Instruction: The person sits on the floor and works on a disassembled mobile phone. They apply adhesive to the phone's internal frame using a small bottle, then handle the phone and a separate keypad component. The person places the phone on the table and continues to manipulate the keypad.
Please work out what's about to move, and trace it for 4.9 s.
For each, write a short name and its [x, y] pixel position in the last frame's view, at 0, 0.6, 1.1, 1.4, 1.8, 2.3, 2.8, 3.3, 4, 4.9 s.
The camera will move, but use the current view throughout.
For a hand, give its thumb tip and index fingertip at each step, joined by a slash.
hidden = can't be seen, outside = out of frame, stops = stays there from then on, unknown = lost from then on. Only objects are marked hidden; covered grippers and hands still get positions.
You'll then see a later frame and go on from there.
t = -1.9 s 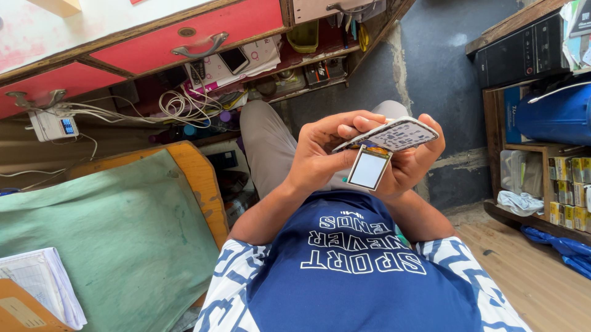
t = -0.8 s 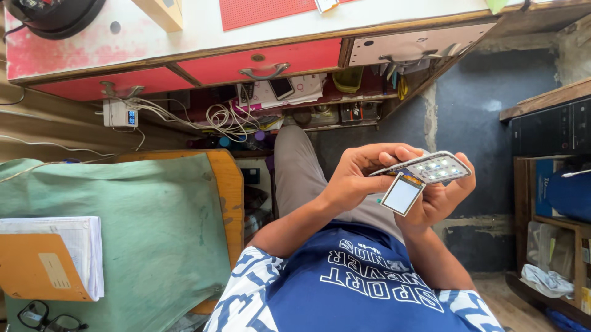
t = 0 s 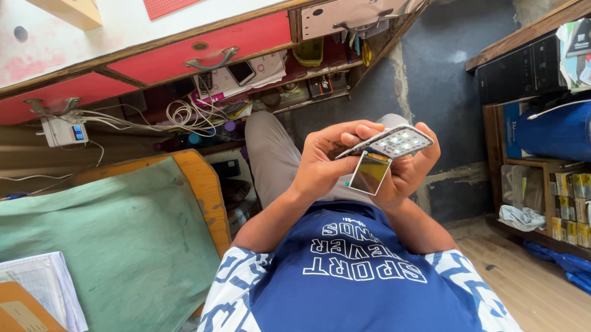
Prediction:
opened mobile phone with exposed circuit board: [384, 143] [378, 134] [382, 137] [366, 128] [348, 157] [353, 159] [357, 159] [365, 167] [381, 144] outside
small LCD screen with white back: [369, 174] [367, 166] [367, 168] [361, 152] [345, 150] [333, 144] [331, 141] [305, 157] [334, 123] hidden
left hand: [364, 162]/[375, 128] [359, 154]/[370, 123] [360, 157]/[368, 129] [358, 155]/[352, 116] [343, 156]/[341, 145] [328, 142]/[329, 132] [322, 139]/[324, 132] [303, 148]/[308, 147] [345, 130]/[342, 112] outside
right hand: [369, 158]/[421, 125] [368, 151]/[410, 114] [369, 155]/[412, 117] [367, 143]/[386, 109] [353, 163]/[358, 124] [388, 162]/[362, 121] [393, 162]/[367, 122] [369, 173]/[375, 142] [381, 156]/[391, 121] outside

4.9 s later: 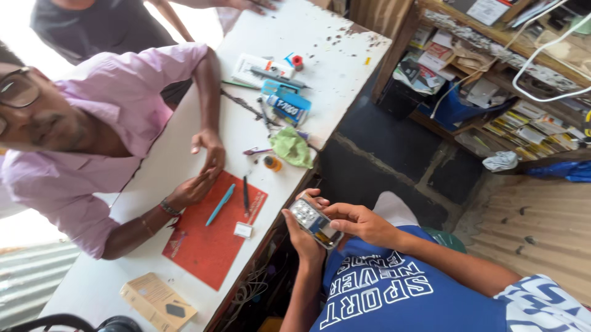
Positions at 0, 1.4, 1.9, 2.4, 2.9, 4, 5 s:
opened mobile phone with exposed circuit board: [316, 222] [511, 115] [546, 89] [577, 81] [585, 86] outside [583, 66]
small LCD screen with white back: hidden [536, 102] outside outside outside outside hidden
left hand: [282, 211]/[315, 205] [479, 86]/[523, 80] [500, 70]/[559, 73] [525, 69]/[589, 63] [527, 77]/outside [540, 71]/outside [573, 58]/[558, 61]
right hand: [333, 223]/[319, 217] [541, 113]/[533, 111] outside outside outside outside outside/[584, 74]

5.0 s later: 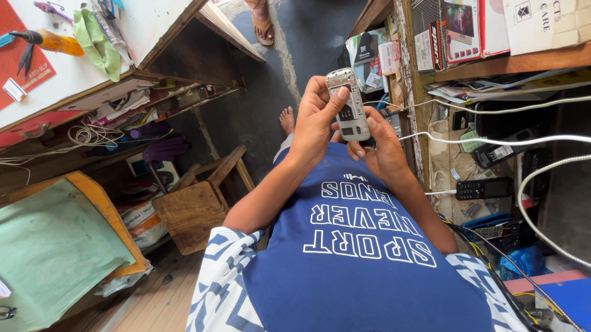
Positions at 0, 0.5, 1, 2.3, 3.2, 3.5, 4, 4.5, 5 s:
opened mobile phone with exposed circuit board: [349, 105] [357, 103] [358, 103] [358, 109] [362, 103] [361, 103] [364, 106] [364, 107] [350, 121]
left hand: [342, 90]/[339, 86] [349, 111]/[333, 66] [350, 121]/[348, 68] [337, 111]/[345, 86] [355, 122]/[353, 103] [353, 123]/[353, 103] [352, 125]/[359, 105] [353, 123]/[354, 104] [349, 129]/[343, 81]
right hand: [374, 117]/[352, 114] [384, 115]/[361, 108] [376, 119]/[359, 102] [385, 116]/[361, 108] [385, 120]/[369, 105] [383, 123]/[368, 106] [386, 124]/[370, 107] [385, 127]/[371, 106] [370, 140]/[355, 125]

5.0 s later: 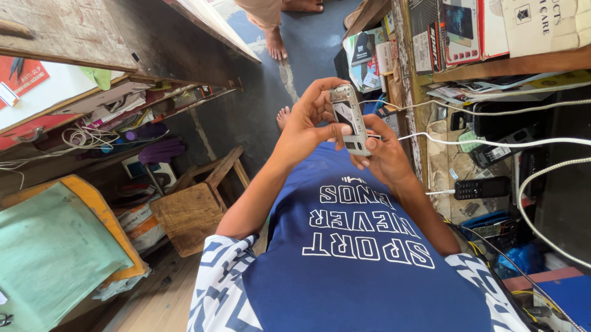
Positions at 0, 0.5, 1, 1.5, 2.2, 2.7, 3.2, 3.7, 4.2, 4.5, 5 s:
opened mobile phone with exposed circuit board: [350, 120] [332, 110] [331, 120] [326, 131] [316, 121] [304, 113] [305, 118] [299, 114] [327, 130] [340, 126] [334, 107]
small LCD screen with white back: [372, 136] [384, 132] [394, 127] [377, 108] [358, 112] [338, 120] [338, 102] [335, 118] [337, 114] [339, 106] [328, 87]
left hand: [350, 127]/[344, 81] [332, 112]/[329, 85] [325, 117]/[335, 93] [322, 128]/[330, 104] [307, 129]/[315, 91] [297, 120]/[296, 80] [300, 122]/[293, 82] [295, 111]/[305, 90] [325, 117]/[330, 108] [339, 118]/[334, 101] [332, 101]/[322, 86]
right hand: [370, 138]/[355, 124] [338, 136]/[346, 110] [398, 118]/[396, 106] [381, 97]/[382, 89] [354, 114]/[371, 105] [338, 125]/[361, 109] [338, 101]/[343, 94] [341, 123]/[340, 110] [339, 114]/[339, 98] [341, 106]/[343, 90] [356, 104]/[352, 82]

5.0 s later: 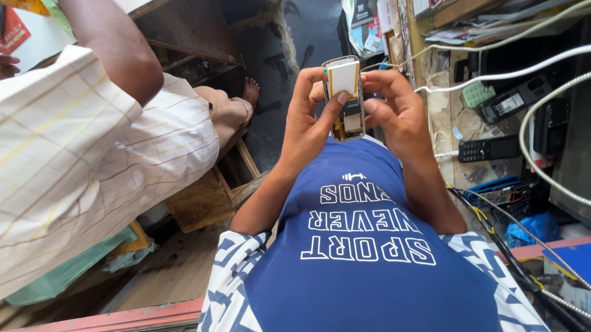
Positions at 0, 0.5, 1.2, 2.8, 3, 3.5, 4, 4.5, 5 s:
opened mobile phone with exposed circuit board: [344, 101] [356, 106] [349, 116] outside outside outside outside outside outside
small LCD screen with white back: [343, 80] [361, 90] [352, 93] outside outside outside outside outside outside
orange squeeze bottle with black nozzle: [28, 6] [28, 6] [28, 6] outside outside outside outside outside outside
left hand: [344, 96]/[336, 77] [359, 103]/[351, 83] [349, 111]/[342, 92] outside outside outside outside outside outside
right hand: [368, 102]/[367, 75] [362, 112]/[368, 69] [398, 71]/[388, 63] outside outside outside outside outside outside

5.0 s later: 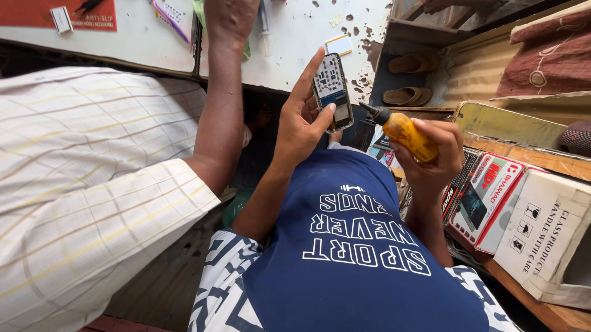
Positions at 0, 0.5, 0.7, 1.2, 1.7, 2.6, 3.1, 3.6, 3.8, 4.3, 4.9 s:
opened mobile phone with exposed circuit board: [332, 92] [333, 100] [333, 100] [331, 102] [321, 108] [320, 111] [324, 117] [321, 117] [324, 112] [329, 109] [329, 106]
orange squeeze bottle with black nozzle: [406, 135] [391, 140] [390, 141] [403, 139] [392, 144] [396, 142] [400, 143] [400, 144] [401, 144] [386, 151] [382, 147]
left hand: [333, 110]/[319, 54] [335, 116]/[320, 60] [335, 117]/[320, 61] [333, 112]/[318, 62] [330, 113]/[317, 68] [334, 114]/[313, 65] [341, 119]/[321, 73] [338, 116]/[316, 76] [333, 116]/[314, 74] [324, 118]/[313, 64] [323, 113]/[313, 60]
right hand: [391, 138]/[419, 124] [378, 145]/[402, 131] [379, 144]/[401, 129] [393, 139]/[418, 126] [390, 139]/[413, 127] [389, 139]/[412, 125] [391, 141]/[413, 127] [390, 142]/[412, 128] [390, 143]/[412, 128] [376, 150]/[398, 136] [373, 149]/[393, 135]

